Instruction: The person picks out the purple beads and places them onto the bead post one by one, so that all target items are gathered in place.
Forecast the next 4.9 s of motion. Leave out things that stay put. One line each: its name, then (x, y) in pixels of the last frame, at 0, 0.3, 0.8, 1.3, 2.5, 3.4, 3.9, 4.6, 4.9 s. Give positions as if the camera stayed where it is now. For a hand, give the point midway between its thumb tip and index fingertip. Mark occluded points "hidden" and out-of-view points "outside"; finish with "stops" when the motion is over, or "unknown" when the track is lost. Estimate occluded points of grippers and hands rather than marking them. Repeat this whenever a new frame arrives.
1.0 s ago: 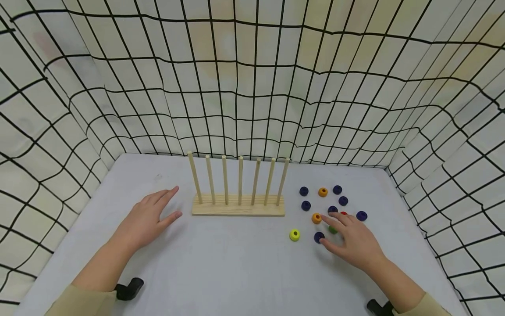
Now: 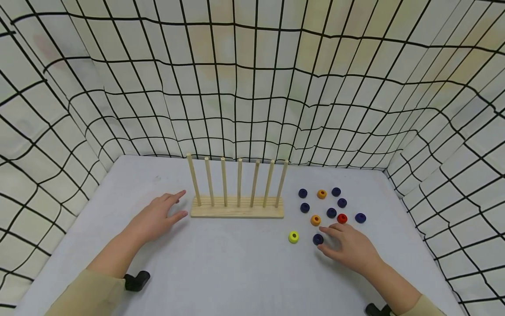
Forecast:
purple bead: (318, 239) (318, 239) (318, 239) (318, 239) (319, 235) (321, 214) (318, 205) (313, 192) (310, 187)
right hand: (308, 237) (307, 240) (307, 241) (308, 241) (309, 236) (310, 216) (308, 207) (301, 193) (299, 188)

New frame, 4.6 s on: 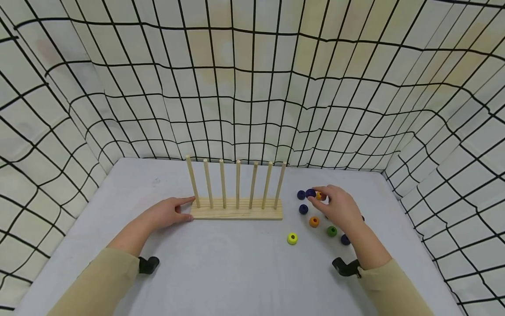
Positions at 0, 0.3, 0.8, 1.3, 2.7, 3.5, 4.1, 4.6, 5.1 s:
purple bead: (311, 193) (308, 188) (302, 180) (298, 171) (287, 160) (285, 164) (286, 164) (286, 164) (277, 205)
right hand: (300, 194) (298, 189) (292, 182) (288, 173) (277, 162) stops

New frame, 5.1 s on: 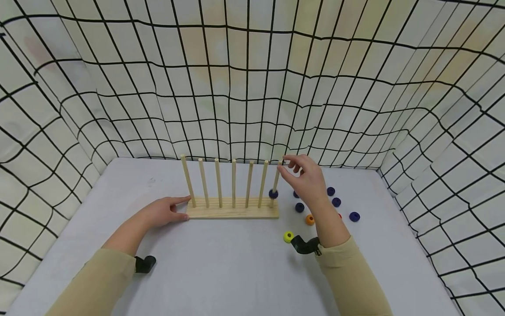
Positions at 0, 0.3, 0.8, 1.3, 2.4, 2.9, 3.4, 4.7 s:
right hand: (271, 163) (273, 163) (277, 167) (281, 176) (288, 198) (288, 204) stops

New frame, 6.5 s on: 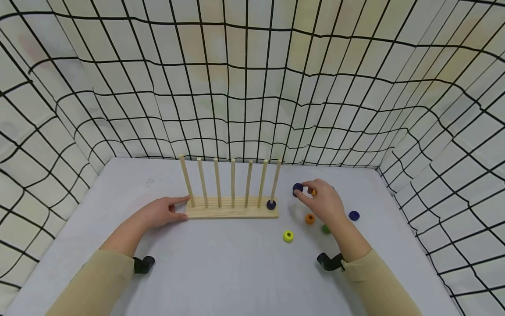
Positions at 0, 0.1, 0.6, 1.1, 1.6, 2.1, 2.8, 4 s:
purple bead: (297, 188) (297, 187) (295, 182) (293, 176) (291, 169) (288, 162) (283, 159) (279, 162)
right hand: (288, 190) (287, 189) (286, 183) (283, 177) (281, 171) (278, 164) (273, 161) (268, 163)

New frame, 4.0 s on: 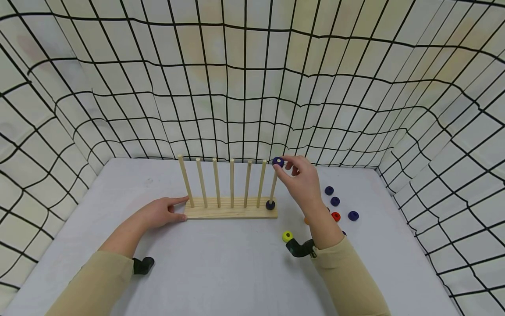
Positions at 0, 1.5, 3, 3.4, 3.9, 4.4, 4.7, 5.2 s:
purple bead: (278, 162) (271, 201) stops
right hand: (267, 164) (268, 164) (288, 172) (297, 179) (308, 191) (317, 208) (323, 216) (328, 231)

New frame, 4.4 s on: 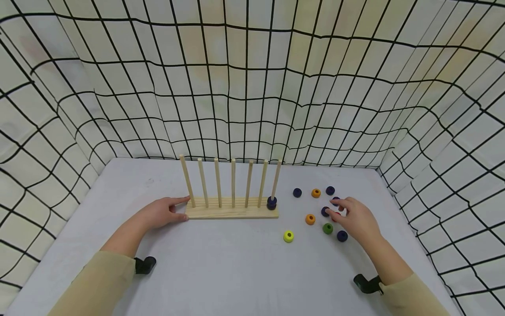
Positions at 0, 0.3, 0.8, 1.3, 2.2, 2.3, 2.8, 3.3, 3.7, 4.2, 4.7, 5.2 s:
purple bead: (342, 236) (342, 236) (342, 236) (343, 235) (341, 228) (340, 226) (334, 219) (326, 212) (320, 209) (311, 202) (304, 194) (300, 188)
right hand: (319, 208) (324, 216) (329, 231) (330, 237) (330, 231) (329, 229) (324, 222) (316, 215) (310, 211) (302, 204) (293, 196) (289, 189)

